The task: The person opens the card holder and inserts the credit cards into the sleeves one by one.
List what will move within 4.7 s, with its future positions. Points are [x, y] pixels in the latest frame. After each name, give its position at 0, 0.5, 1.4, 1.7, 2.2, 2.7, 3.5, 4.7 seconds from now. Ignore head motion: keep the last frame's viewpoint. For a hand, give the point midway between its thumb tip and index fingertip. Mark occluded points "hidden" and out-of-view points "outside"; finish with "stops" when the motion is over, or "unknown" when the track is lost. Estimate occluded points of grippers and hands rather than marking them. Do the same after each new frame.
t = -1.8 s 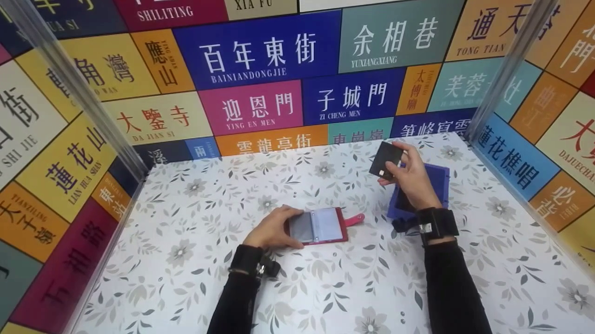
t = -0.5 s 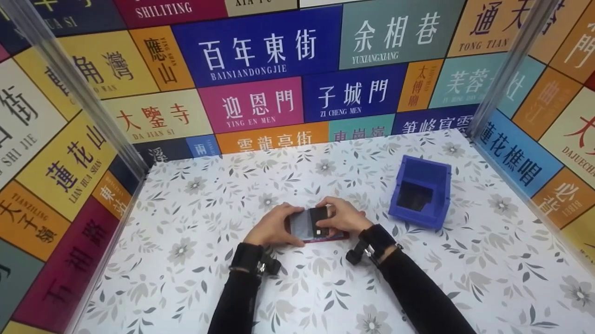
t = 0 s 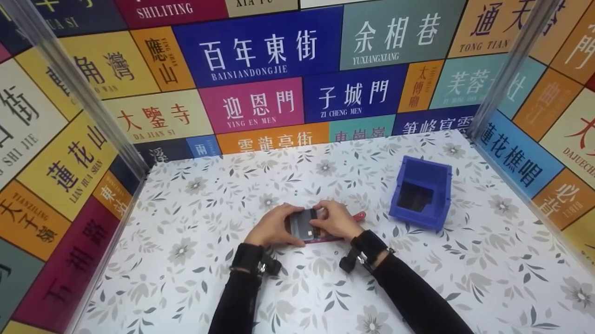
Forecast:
black credit card: hidden hidden hidden hidden hidden [419, 173] [332, 197] [300, 205]
left hand: [310, 222] [309, 222] [309, 223] [309, 222] [309, 223] [309, 222] [320, 201] [300, 194]
right hand: [318, 212] [314, 211] [417, 158] [412, 187] [418, 184] [436, 155] [341, 177] [338, 218]

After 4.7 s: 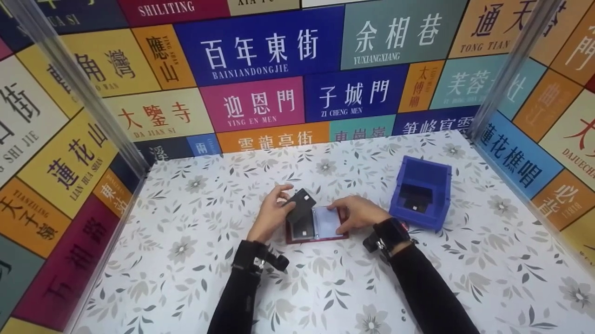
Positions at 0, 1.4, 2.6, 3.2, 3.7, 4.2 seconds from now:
black credit card: [300, 204] [311, 221] [329, 222] [326, 222] hidden hidden
left hand: [301, 193] [314, 211] [322, 218] [315, 219] [312, 214] [312, 220]
right hand: [337, 217] [338, 217] [340, 217] [335, 206] [315, 217] [405, 160]

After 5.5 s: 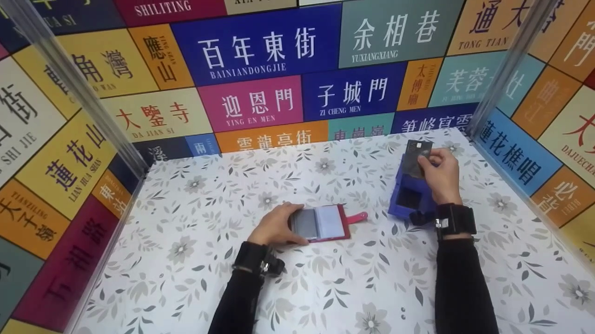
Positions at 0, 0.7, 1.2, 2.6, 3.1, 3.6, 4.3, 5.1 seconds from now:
black credit card: [416, 159] [406, 156] [363, 175] [315, 222] [307, 222] stops
black credit card: [408, 199] [408, 199] [408, 199] [408, 199] [408, 199] [408, 199] [409, 185] [411, 169]
right hand: [427, 151] [416, 144] [369, 161] [321, 208] [315, 209] [412, 157] [411, 182] [427, 147]

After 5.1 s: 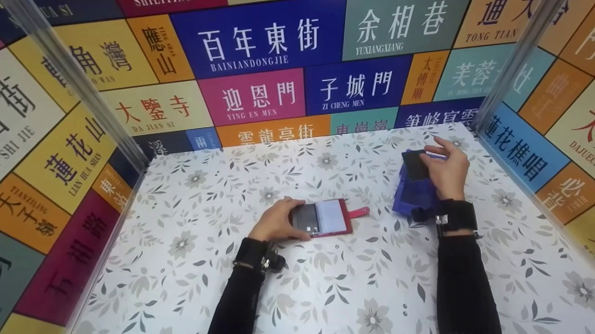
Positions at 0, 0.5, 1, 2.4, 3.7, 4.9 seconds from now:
black credit card: [416, 165] [411, 162] [422, 155] [399, 151] [399, 159] [308, 202]
left hand: [313, 215] [313, 215] [313, 215] [313, 216] [313, 212] [310, 193]
right hand: [432, 142] [421, 141] [437, 140] [413, 142] [407, 147] [341, 212]

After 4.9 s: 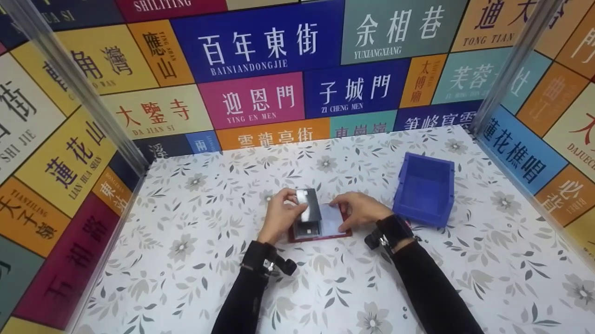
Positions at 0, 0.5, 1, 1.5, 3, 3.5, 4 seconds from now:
black credit card: [308, 205] [310, 215] [314, 215] [313, 219] [328, 219] stops
left hand: [310, 196] [313, 204] [316, 202] [314, 207] [327, 207] [339, 214] [312, 218]

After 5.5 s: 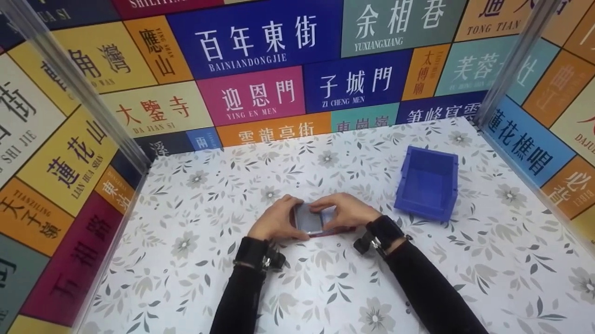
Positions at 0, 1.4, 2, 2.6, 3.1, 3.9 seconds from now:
red card holder: [313, 220] [336, 213] stops
left hand: [312, 215] [343, 215] stops
right hand: [324, 214] [354, 204] [369, 205] [368, 205] [353, 201] [341, 204]

